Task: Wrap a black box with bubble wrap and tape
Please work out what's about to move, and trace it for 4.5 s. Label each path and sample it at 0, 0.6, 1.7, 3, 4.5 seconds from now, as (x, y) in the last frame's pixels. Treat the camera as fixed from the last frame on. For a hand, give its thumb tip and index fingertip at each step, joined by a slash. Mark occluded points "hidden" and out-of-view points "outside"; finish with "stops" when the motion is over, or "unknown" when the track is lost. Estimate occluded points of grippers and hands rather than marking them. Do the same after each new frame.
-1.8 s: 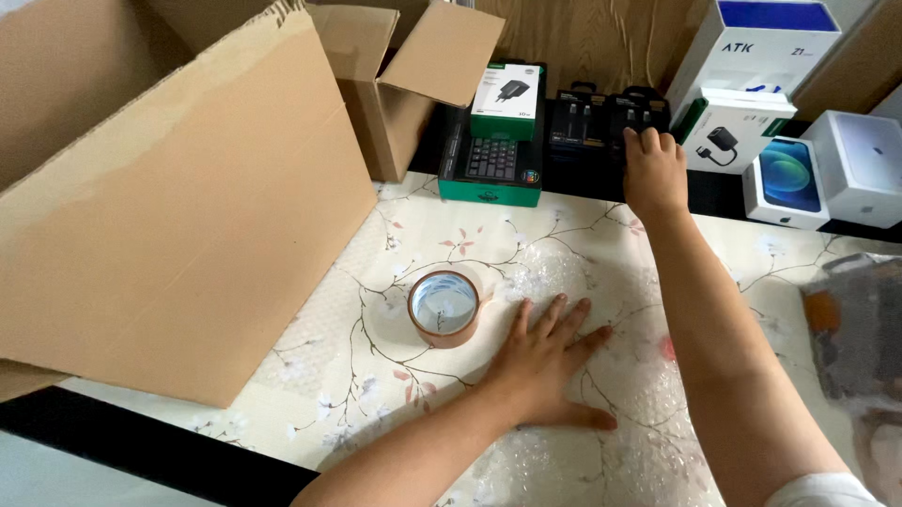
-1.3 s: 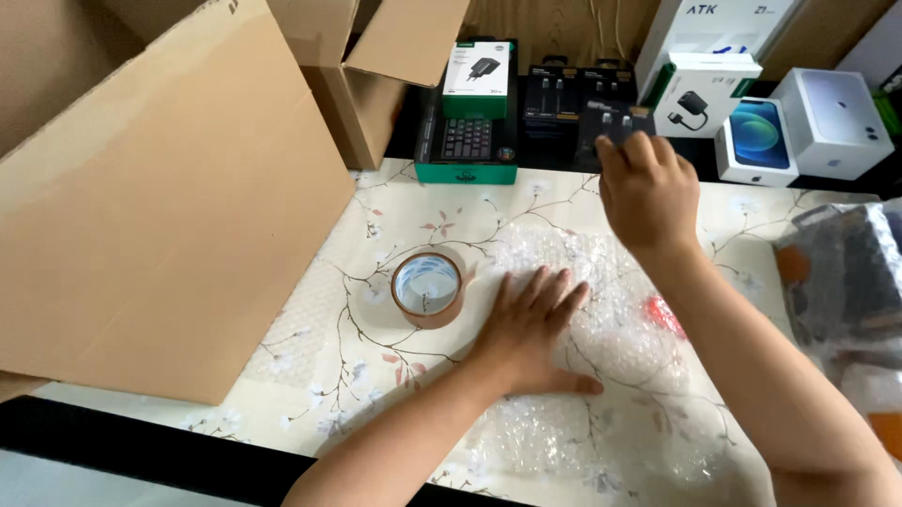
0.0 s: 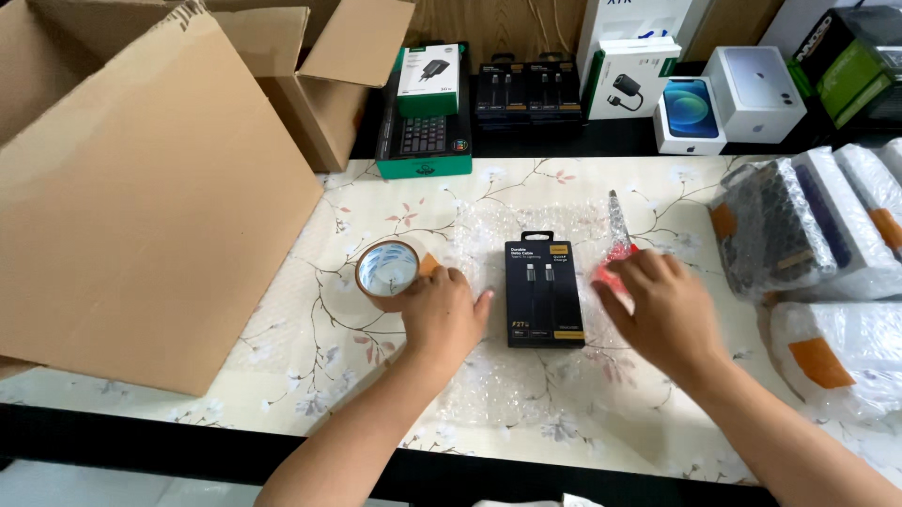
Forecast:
left hand: (488, 301)/(451, 287) (488, 290)/(455, 269) (540, 321)/(528, 288) (532, 307)/(503, 251) (554, 372)/(519, 272)
right hand: (595, 289)/(602, 271) (616, 279)/(617, 266) (546, 323)/(551, 283) (539, 318)/(532, 273) (534, 358)/(521, 267)

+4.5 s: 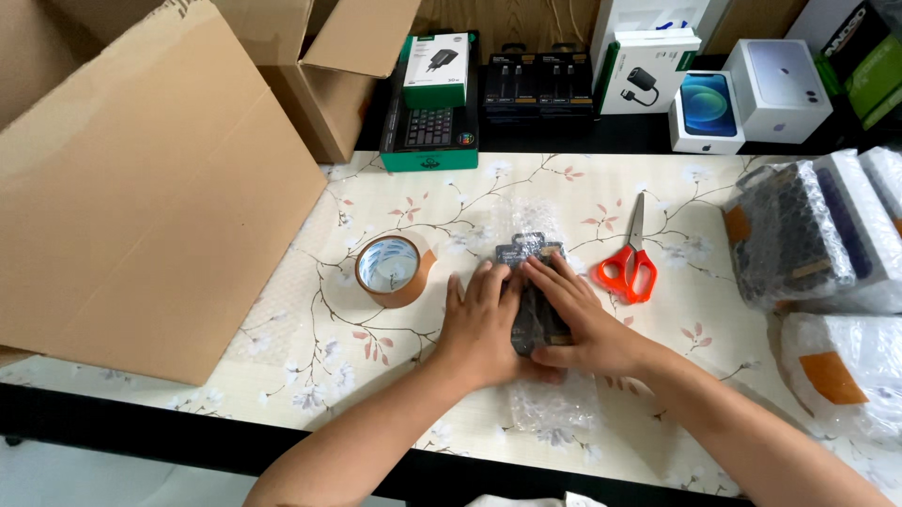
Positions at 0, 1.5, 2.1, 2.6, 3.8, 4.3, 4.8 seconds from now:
brown tape roll: (392, 269) (522, 288) (546, 312) (543, 312) stops
red-handled scissors: (631, 252) (631, 252) (631, 252) (631, 252) (638, 253) (655, 233) (643, 293)
left hand: (552, 375)/(520, 271) (516, 248)/(520, 247) (548, 285)/(545, 279) (546, 275)/(542, 272) (543, 274)/(543, 274) (540, 269)/(532, 276) (544, 273)/(534, 275)
right hand: (533, 361)/(523, 267) (549, 335)/(567, 223) (549, 351)/(538, 260) (552, 333)/(546, 292) (626, 273)/(662, 278) (660, 294)/(679, 227) (686, 344)/(667, 274)

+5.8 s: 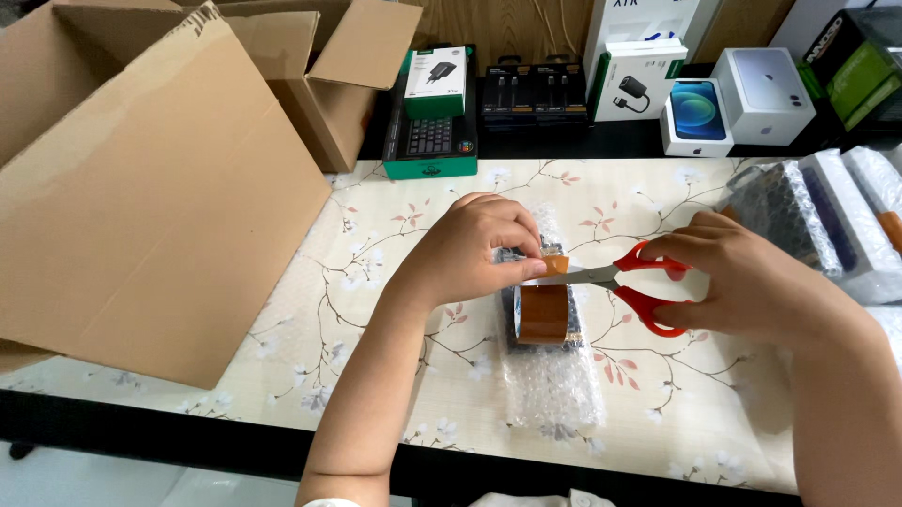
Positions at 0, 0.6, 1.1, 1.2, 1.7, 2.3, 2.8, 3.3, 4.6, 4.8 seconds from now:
brown tape roll: (541, 304) (543, 299) (551, 296) (553, 295) (548, 294) (392, 258) (366, 274) stops
red-handled scissors: (615, 275) (624, 269) (620, 278) (624, 279) (666, 229) (630, 253) stops
small piece of brown tape: hidden hidden hidden hidden (491, 180) (369, 173) (473, 224) (491, 222) (508, 237) (507, 235)
left hand: (544, 269)/(536, 269) (547, 259)/(540, 251) (558, 238)/(551, 248) (556, 239)/(549, 248) (560, 272)/(489, 184) (395, 259)/(363, 185) (479, 297)/(470, 229) (521, 312)/(487, 236) (528, 309)/(509, 238) (528, 309)/(507, 240)
right hand: (656, 314)/(635, 258) (680, 287)/(657, 259) (653, 335)/(640, 256) (659, 334)/(646, 253) (652, 262)/(707, 264) (618, 274)/(653, 275) (615, 275)/(637, 270) (544, 290)/(553, 287) (544, 349)/(549, 340) (551, 337)/(559, 333)

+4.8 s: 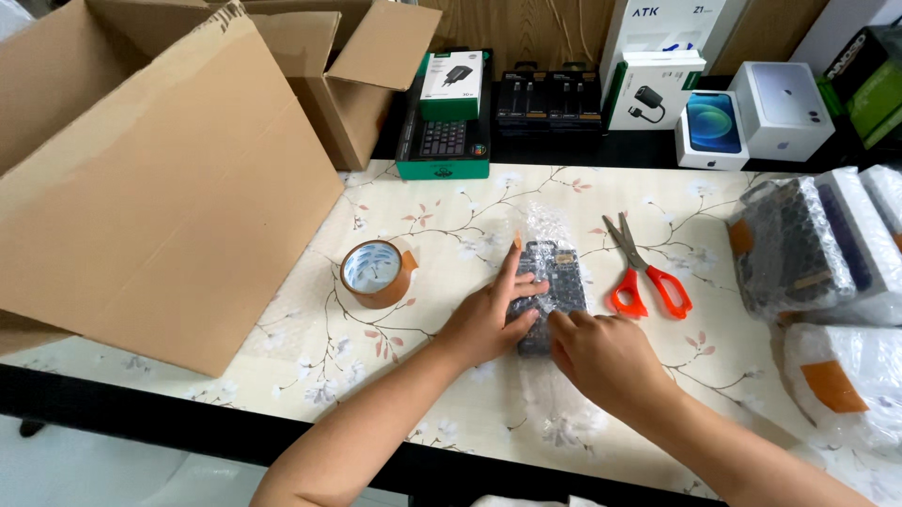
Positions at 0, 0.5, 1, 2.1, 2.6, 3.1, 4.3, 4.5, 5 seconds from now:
small piece of brown tape: (517, 239) (517, 238) (544, 245) (577, 283) (541, 301) stops
left hand: (534, 314)/(516, 244) (536, 314)/(519, 242) (531, 311)/(535, 247) (548, 313)/(507, 231) (556, 334)/(500, 226) (555, 336)/(500, 228) (553, 336)/(504, 230) stops
right hand: (556, 343)/(565, 340) (578, 392)/(557, 377) (557, 322)/(544, 301) (578, 277)/(581, 265) (539, 311)/(538, 285) (541, 312)/(538, 288) (535, 296)/(537, 279) (533, 285)/(554, 249) (521, 283)/(557, 245)

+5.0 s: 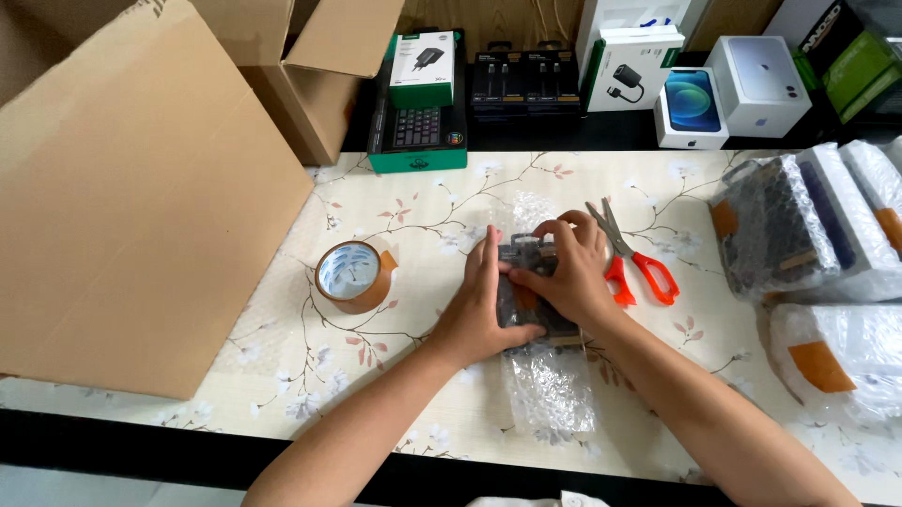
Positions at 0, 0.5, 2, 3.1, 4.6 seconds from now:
black cable box: (538, 290) (539, 289) (565, 302) stops
bubble wrap sheet: (543, 317) (543, 315) (567, 310) (574, 320) (567, 330)
small piece of brown tape: (523, 294) (526, 290) (550, 301) (562, 312) (556, 305)
left hand: (541, 334)/(491, 227) (549, 332)/(475, 230) (553, 217)/(548, 200) (566, 241)/(558, 222) (562, 261)/(556, 235)
right hand: (507, 277)/(542, 236) (530, 247)/(560, 211) (566, 230)/(584, 214) (565, 249)/(582, 223) (580, 271)/(565, 255)

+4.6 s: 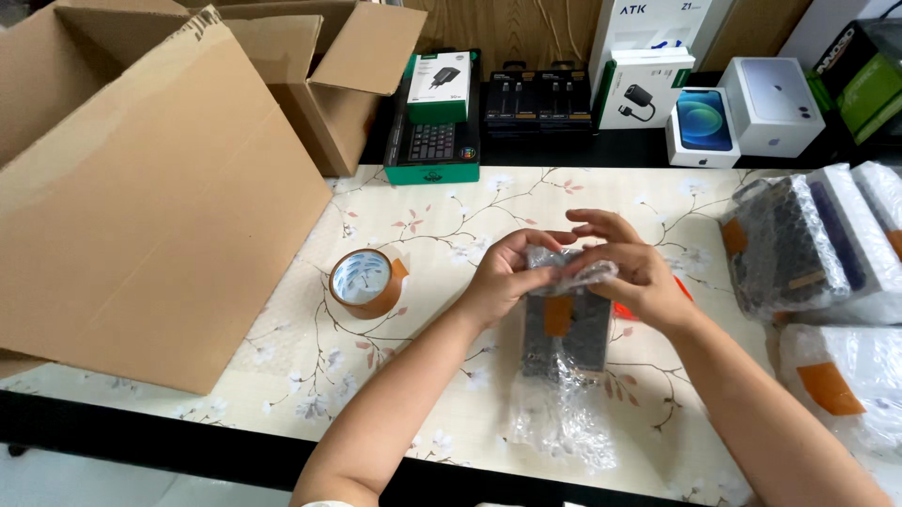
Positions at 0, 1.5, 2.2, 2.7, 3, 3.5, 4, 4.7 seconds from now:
brown tape roll: (365, 283) (365, 283) (365, 283) (365, 283) (365, 283) (370, 289) (440, 295) (488, 353)
small piece of brown tape: (557, 315) (547, 298) (545, 306) stops
left hand: (564, 273)/(559, 248) (544, 264)/(542, 250) (535, 277)/(547, 244) (534, 285)/(553, 261) (523, 277)/(523, 220) (396, 268)/(394, 268) (436, 265)/(438, 269) (487, 313)/(490, 315)
right hand: (582, 284)/(567, 267) (565, 283)/(572, 229) (572, 287)/(594, 239) (568, 300)/(562, 275) (564, 313)/(561, 282) (576, 294)/(569, 271) (570, 299)/(564, 269) (517, 319)/(509, 315)

